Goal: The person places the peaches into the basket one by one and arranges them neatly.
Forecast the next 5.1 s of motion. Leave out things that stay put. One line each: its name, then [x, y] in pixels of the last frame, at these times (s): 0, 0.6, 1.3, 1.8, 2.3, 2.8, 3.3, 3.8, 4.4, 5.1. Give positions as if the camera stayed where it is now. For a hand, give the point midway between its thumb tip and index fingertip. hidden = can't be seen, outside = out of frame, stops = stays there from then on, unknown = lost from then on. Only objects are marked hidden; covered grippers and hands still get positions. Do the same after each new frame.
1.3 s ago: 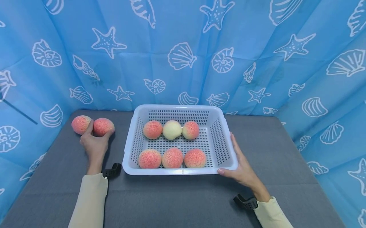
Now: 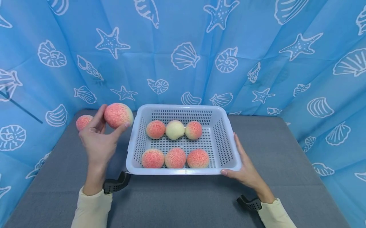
pink peach: [118, 116] [160, 131] [163, 138] [165, 140] stops
left hand: [120, 114] [164, 127] [168, 136] [170, 137] [169, 138] [167, 131] [158, 127] [97, 116] [83, 120] [86, 123]

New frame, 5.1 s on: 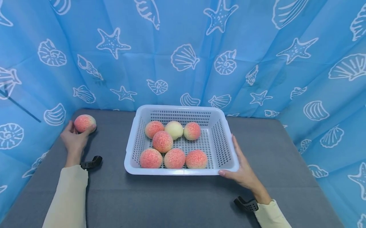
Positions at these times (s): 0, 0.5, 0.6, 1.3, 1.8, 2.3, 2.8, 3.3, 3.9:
pink and yellow peach: [85, 124] [85, 123] [85, 122] [87, 111] [132, 116] [176, 132] [188, 136] [188, 138] [187, 139]
left hand: [85, 122] [87, 122] [87, 121] [90, 110] [134, 116] [179, 131] [192, 134] stops

